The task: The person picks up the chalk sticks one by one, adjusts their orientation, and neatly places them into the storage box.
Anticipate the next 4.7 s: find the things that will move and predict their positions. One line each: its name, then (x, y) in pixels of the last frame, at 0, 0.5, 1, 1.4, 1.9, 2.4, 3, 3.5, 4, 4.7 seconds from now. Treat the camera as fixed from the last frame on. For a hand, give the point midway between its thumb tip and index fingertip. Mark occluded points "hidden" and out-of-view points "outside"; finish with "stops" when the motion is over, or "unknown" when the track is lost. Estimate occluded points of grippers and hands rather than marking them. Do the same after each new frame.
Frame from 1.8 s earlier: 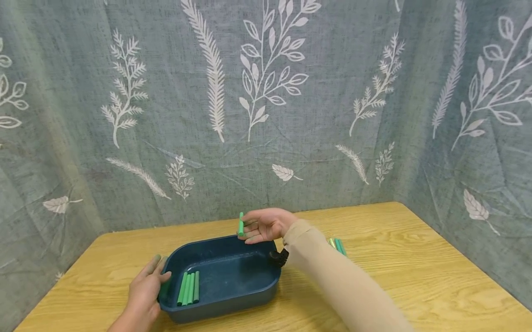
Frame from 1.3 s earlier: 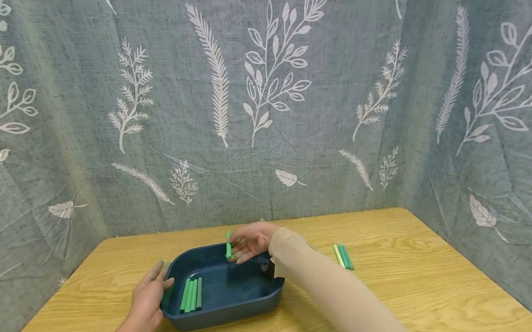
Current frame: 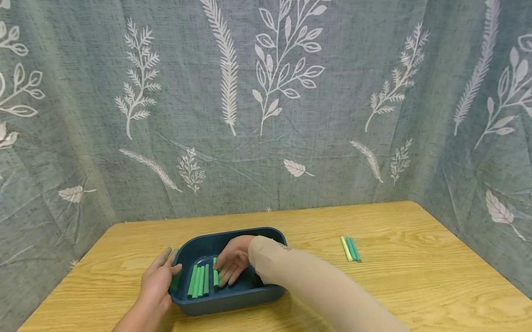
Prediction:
right hand: (206, 266) (206, 265) (218, 238) (241, 224) (270, 222) (290, 225) (312, 228) (327, 229) (338, 235) (342, 240)

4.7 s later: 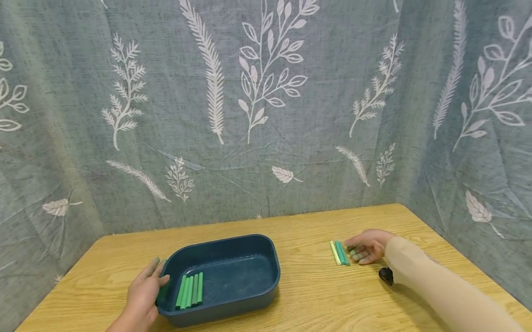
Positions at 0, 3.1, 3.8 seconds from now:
dark green chalk stick: (345, 253) (294, 228) (255, 222)
right hand: (331, 244) (282, 222) (245, 216)

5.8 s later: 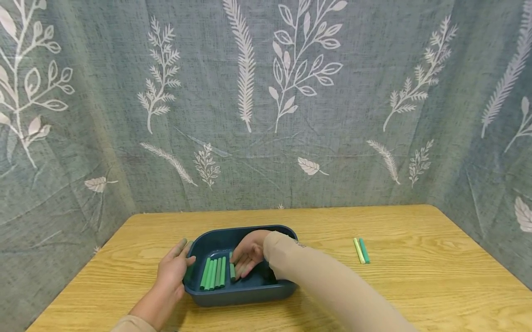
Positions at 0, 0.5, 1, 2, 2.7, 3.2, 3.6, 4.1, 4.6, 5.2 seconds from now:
right hand: (222, 260) (224, 256) (243, 231) (293, 226) (328, 227) (348, 232) (351, 236) (349, 239) (349, 243) (352, 238)

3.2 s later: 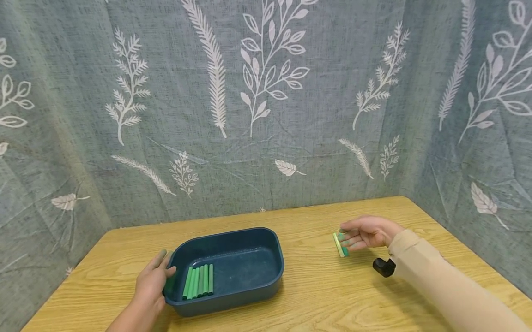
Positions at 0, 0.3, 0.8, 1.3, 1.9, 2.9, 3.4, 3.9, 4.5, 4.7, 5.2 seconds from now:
teal chalk stick: (343, 246) (343, 246) (343, 246) (344, 244) (345, 239) (321, 225) (300, 218) (277, 212) (236, 223) (225, 231) (214, 257)
right hand: (326, 228) (329, 232) (328, 235) (328, 239) (331, 233) (308, 220) (288, 213) (267, 207) (226, 217) (215, 226) (205, 253)

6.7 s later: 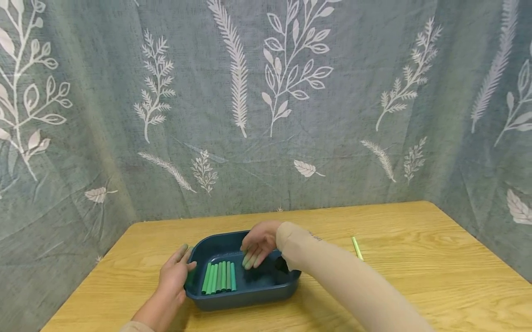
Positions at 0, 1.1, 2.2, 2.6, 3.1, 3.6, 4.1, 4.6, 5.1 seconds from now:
pale yellow-green chalk stick: (357, 249) (357, 249) (357, 249) (357, 249) (357, 249) (360, 249) (360, 249) (361, 248) (365, 238)
right hand: (232, 248) (289, 226) (337, 235) (344, 236) (344, 240) (342, 243) (342, 245) (345, 242) (346, 235)

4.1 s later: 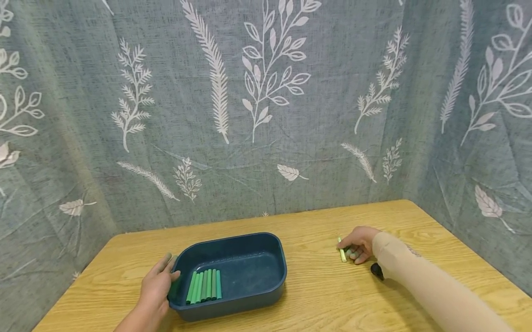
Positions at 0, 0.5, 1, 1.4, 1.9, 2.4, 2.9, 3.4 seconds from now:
pale yellow-green chalk stick: (342, 249) (343, 247) (345, 237) (336, 234) (306, 229) (266, 229) (237, 250) hidden
right hand: (326, 246) (329, 243) (330, 236) (321, 231) (294, 226) (255, 225) (227, 247) unknown

